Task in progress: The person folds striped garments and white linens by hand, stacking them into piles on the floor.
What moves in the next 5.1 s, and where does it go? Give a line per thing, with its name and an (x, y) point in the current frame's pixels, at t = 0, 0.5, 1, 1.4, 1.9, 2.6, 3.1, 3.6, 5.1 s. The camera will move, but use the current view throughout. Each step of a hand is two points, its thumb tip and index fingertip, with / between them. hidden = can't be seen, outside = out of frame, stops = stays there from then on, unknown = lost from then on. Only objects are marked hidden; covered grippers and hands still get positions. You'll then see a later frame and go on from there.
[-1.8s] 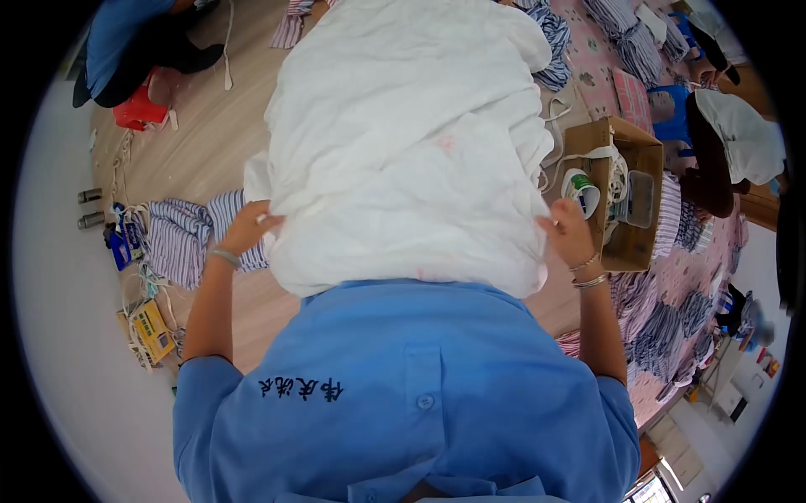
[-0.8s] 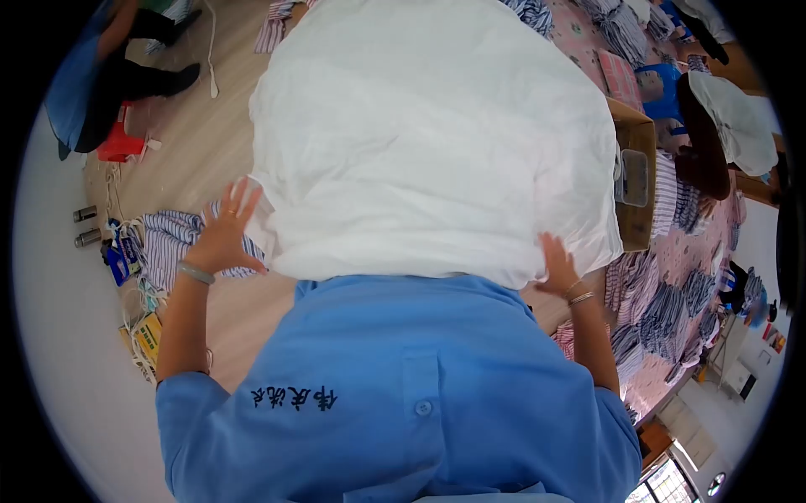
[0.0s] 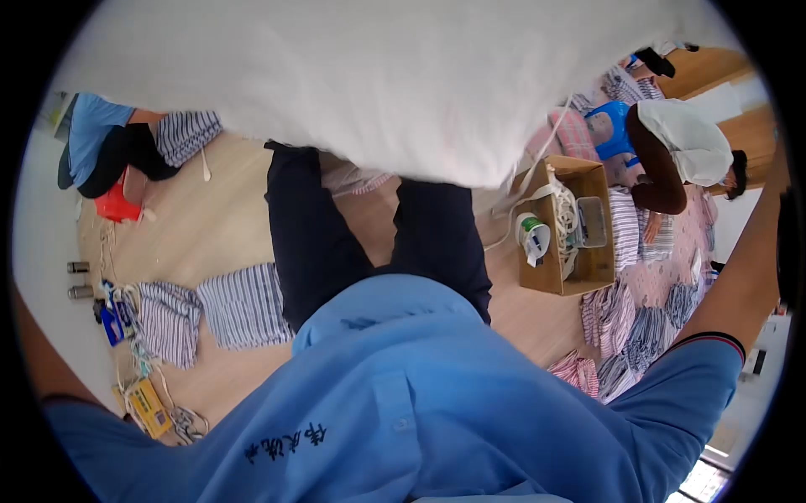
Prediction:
white linen with tie straps: (403, 69) (365, 89) (345, 282) (348, 155) (364, 175) (351, 268) (354, 231) (367, 192) (319, 196)

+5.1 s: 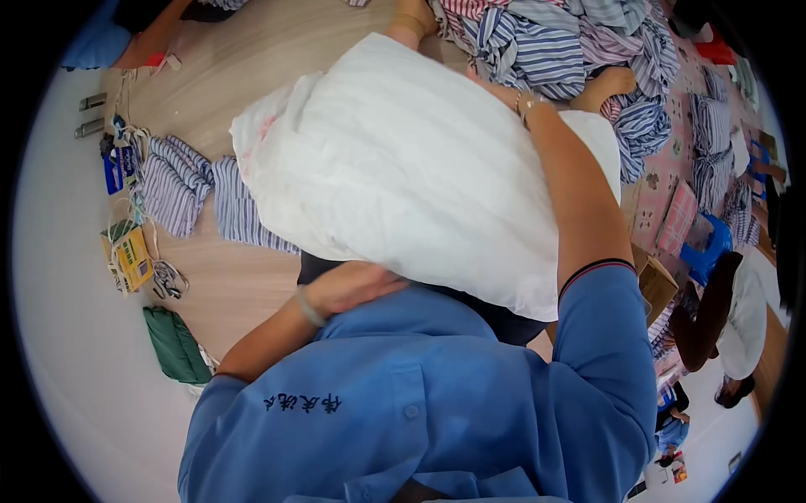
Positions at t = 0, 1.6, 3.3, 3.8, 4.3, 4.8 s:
white linen with tie straps: (416, 176) hidden (523, 311) (463, 259) (436, 283) (433, 268)

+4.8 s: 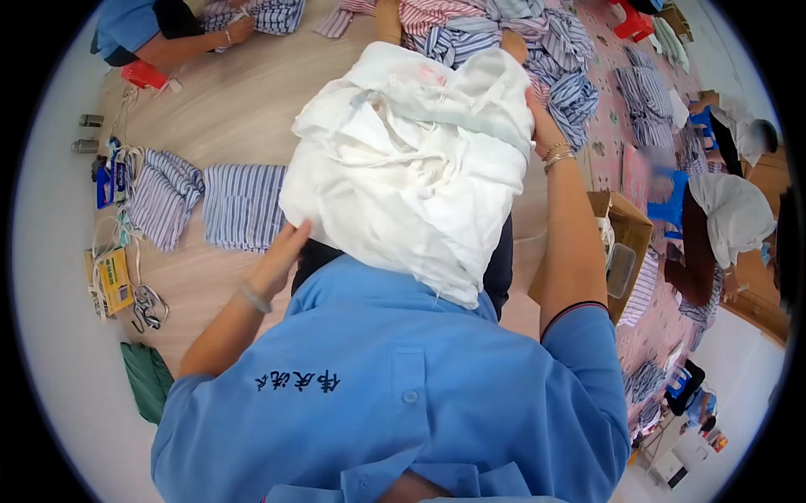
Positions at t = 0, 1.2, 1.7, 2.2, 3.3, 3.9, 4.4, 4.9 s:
white linen with tie straps: (409, 170) (449, 164) hidden hidden (452, 167) (442, 163) (426, 178) (408, 170)
left hand: (317, 223)/(312, 212) (440, 206)/(463, 209) unknown
right hand: (529, 90)/(516, 89) (478, 275)/(497, 260) unknown

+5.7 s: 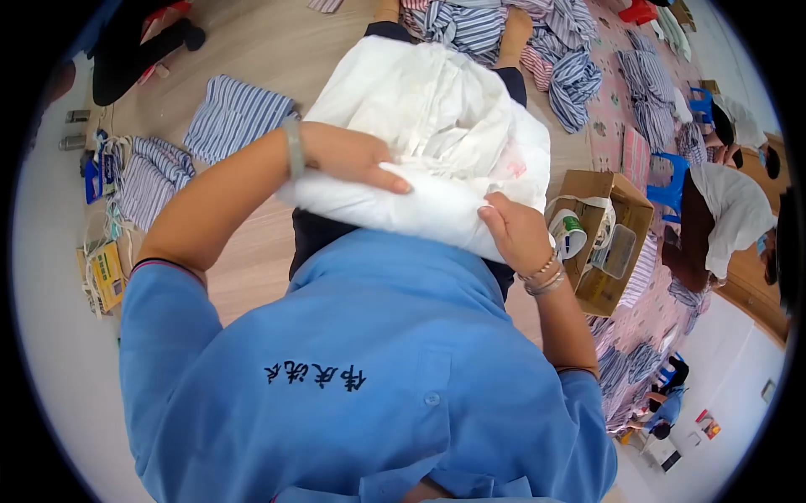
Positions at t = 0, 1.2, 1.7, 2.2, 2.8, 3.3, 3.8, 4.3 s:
white linen with tie straps: (426, 145) (428, 152) (428, 149) (459, 125) (432, 151) (444, 153) (447, 149) (443, 157)
left hand: (401, 189)/(377, 183) (437, 105)/(428, 97) (459, 135)/(452, 144) (482, 158)/(487, 150) (407, 108)/(416, 76) (431, 222)/(439, 163) (453, 158)/(427, 167) (416, 230)/(440, 159)
right hand: (478, 214)/(489, 205) (460, 75)/(458, 100) (511, 41)/(486, 40) outside (567, 60)/(558, 52) (493, 209)/(500, 207) (459, 226)/(468, 174) (469, 205)/(479, 159)

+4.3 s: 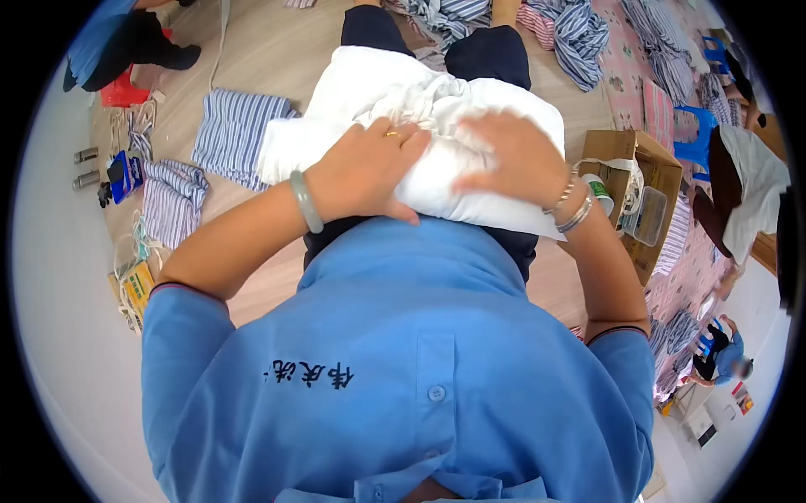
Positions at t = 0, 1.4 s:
white linen with tie straps: (428, 138) (420, 182)
left hand: (409, 221)/(425, 142) (384, 119)/(369, 123)
right hand: (463, 187)/(471, 134) (511, 153)/(518, 144)

